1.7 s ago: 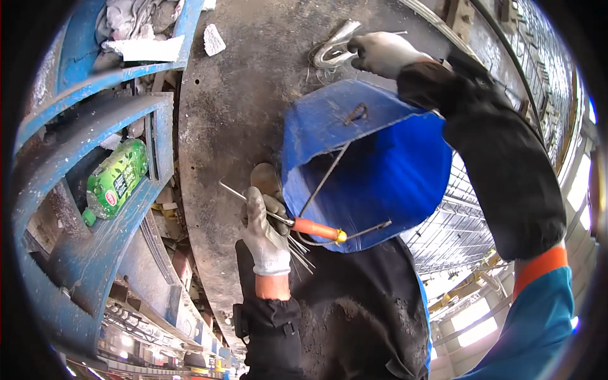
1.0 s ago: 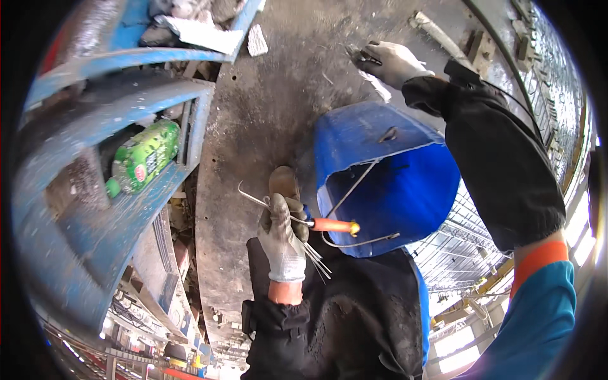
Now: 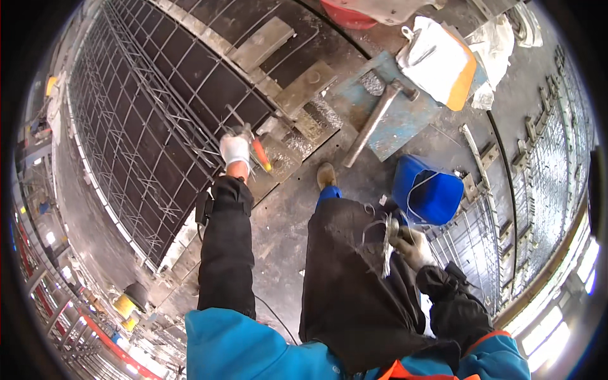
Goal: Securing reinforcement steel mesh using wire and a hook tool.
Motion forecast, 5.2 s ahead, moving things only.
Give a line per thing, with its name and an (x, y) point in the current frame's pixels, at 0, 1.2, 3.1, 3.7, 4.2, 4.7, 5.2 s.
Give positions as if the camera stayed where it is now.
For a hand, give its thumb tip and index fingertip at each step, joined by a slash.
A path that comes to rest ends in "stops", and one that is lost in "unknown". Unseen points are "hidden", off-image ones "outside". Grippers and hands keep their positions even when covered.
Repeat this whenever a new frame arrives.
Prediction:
orange-handled tying hook: (257, 147) (224, 112) stops
thick U-folded tie wire bundle: (389, 239) (320, 181) (351, 216) (363, 219) (341, 250) (346, 231) (395, 226)
small bunch of thin tie wires: (245, 152) (278, 196) (308, 248) (322, 253) (311, 274) (308, 230) (55, 159)
left hand: (249, 125)/(246, 131) (287, 156)/(291, 143) (299, 213)/(316, 191) (297, 202)/(332, 195) (304, 215)/(315, 204) (311, 195)/(310, 160) unknown
right hand: (392, 238)/(392, 237) (320, 173)/(322, 156) (359, 224)/(364, 184) (356, 235)/(367, 194) (348, 251)/(353, 211) (349, 236)/(357, 195) (396, 204)/(405, 176)

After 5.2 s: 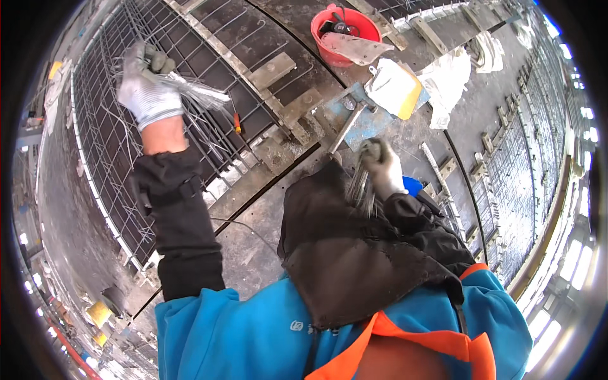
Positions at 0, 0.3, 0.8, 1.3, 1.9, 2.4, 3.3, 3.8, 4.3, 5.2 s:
thick U-folded tie wire bundle: (365, 173) (364, 180) (376, 204) (418, 218) (437, 224) (435, 215) (437, 209) (439, 225) (450, 207) (419, 212)
small bunch of thin tie wires: (176, 84) (303, 167) (338, 204) (384, 236) (411, 239) (404, 235) (411, 238) (418, 226) (424, 225) (399, 223)
left hand: (153, 51)/(159, 58) (312, 143)/(310, 142) (357, 191)/(355, 194) (401, 233)/(395, 232) (426, 239)/(421, 237) (422, 237)/(415, 234) (427, 229)/(424, 230) (419, 238)/(421, 231) (433, 234)/(430, 231) (404, 235)/(402, 226)
right hand: (363, 157)/(367, 143) (372, 156)/(371, 147) (384, 189)/(379, 187) (419, 207)/(414, 211) (446, 213)/(432, 208) (437, 206)/(435, 212) (438, 216)/(440, 210) (438, 227)/(433, 233) (452, 226)/(453, 217) (422, 225)/(416, 218)

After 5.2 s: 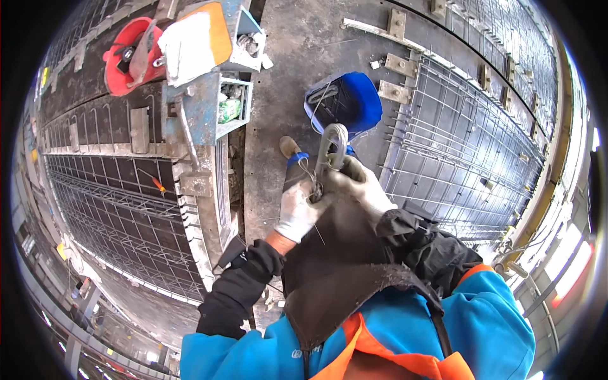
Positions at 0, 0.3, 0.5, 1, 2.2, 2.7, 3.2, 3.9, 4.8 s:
thick U-folded tie wire bundle: (332, 152) (351, 133) (346, 114) hidden hidden hidden hidden hidden hidden
small bunch of thin tie wires: (312, 185) (309, 173) (311, 175) (324, 178) (322, 168) (322, 168) (321, 169) (318, 183) (276, 302)
short rusty rebar pieces: hidden hidden hidden hidden hidden (331, 120) (335, 119) (345, 114) (223, 319)
short grey steel rods: hidden hidden hidden hidden hidden hidden hidden (354, 131) (224, 292)
left hand: (329, 196)/(321, 186) (323, 162)/(321, 162) (316, 155)/(318, 159) (331, 168)/(335, 175) (330, 160)/(335, 167) (329, 158)/(334, 166) (328, 160)/(332, 165) (319, 159)/(324, 158) (250, 294)/(251, 287)
right hand: (337, 175)/(331, 162) (356, 131)/(353, 131) (346, 109)/(345, 111) (359, 116)/(363, 118) (351, 122)/(353, 121) (336, 123)/(340, 128) (354, 98)/(359, 98) (344, 119)/(341, 121) (227, 300)/(229, 294)

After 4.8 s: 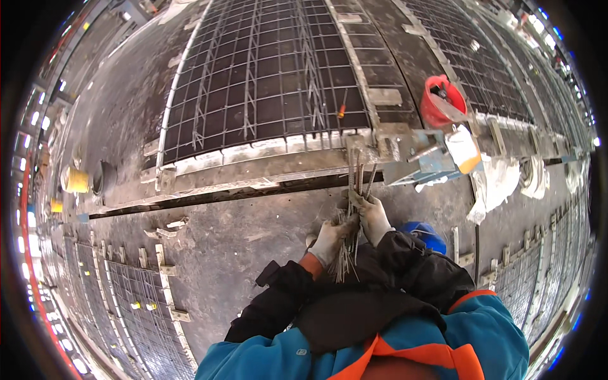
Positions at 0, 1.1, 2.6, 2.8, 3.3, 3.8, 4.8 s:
small bunch of thin tie wires: (342, 249) (229, 196) (199, 178) (180, 186) (186, 185) (230, 199) (390, 265)
short rusty rebar pieces: (356, 190) (200, 158) (199, 130) (206, 122) (192, 90) (192, 90) hidden
short grey steel rods: (368, 190) (292, 161) (195, 152) (175, 162) (185, 161) (254, 163) (422, 279)
left hand: (353, 218)/(357, 217) (212, 171)/(220, 174) (197, 155)/(201, 157) (179, 164)/(182, 166) (187, 166)/(192, 166) (244, 180)/(248, 183) (408, 268)/(402, 270)
right hand: (353, 193)/(347, 194) (285, 163)/(287, 166) (210, 130)/(211, 131) (217, 124)/(217, 126) (220, 143)/(222, 144) (254, 159)/(252, 163) (429, 276)/(424, 275)

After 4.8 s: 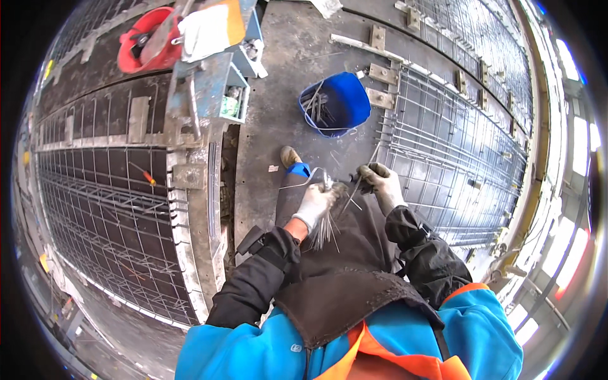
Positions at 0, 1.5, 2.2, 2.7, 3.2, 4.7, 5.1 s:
small bunch of thin tie wires: (324, 211) (320, 155) (319, 151) (319, 150) (319, 149) (329, 165) (332, 180)
short grey steel rods: (363, 177) (317, 144) (317, 140) (319, 140) (318, 139) (323, 139) (316, 141)
left hand: (340, 185)/(339, 193) (317, 143)/(322, 150) (319, 140)/(324, 145) (321, 140)/(325, 144) (320, 139)/(324, 142) (327, 142)/(330, 146) (326, 151)/(328, 154)
right hand: (364, 166)/(359, 169) (338, 129)/(342, 129) (340, 119)/(343, 115) (339, 118)/(339, 114) (337, 117)/(339, 115) (350, 127)/(352, 132) (334, 155)/(340, 159)

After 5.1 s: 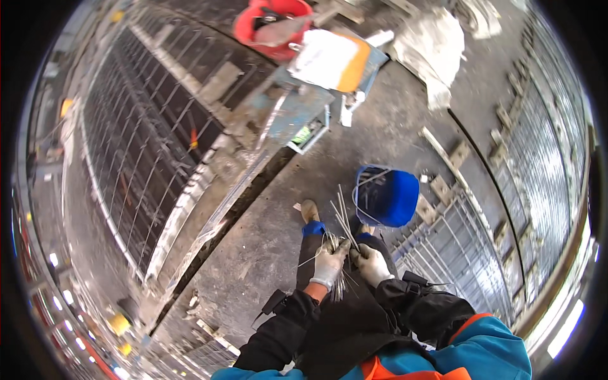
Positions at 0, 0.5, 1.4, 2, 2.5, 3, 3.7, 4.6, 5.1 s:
orange-handled tying hook: (193, 136) (193, 136) (193, 136) (209, 147) (121, 177) (88, 215) hidden hidden hidden
small bunch of thin tie wires: (336, 268) (277, 291) (207, 294) (192, 309) (140, 272) (121, 243) (71, 262) (35, 139) (45, 110)
short grey steel rods: (346, 228) (271, 248) (194, 279) (183, 299) (125, 263) (110, 234) (65, 237) (43, 138) (44, 104)
left hand: (348, 242)/(348, 245) (273, 262)/(281, 260) (192, 275)/(198, 275) (179, 293)/(185, 289) (125, 257)/(131, 254) (110, 233)/(116, 231) (64, 246)/(69, 241) (32, 136)/(38, 134) (42, 107)/(47, 108)
right hand: (352, 251)/(354, 255) (278, 269)/(281, 274) (221, 139)/(221, 137) (219, 141)/(221, 141) (129, 164)/(133, 168) (90, 209)/(94, 209) (62, 244)/(66, 237) (35, 129)/(37, 131) (43, 104)/(45, 103)

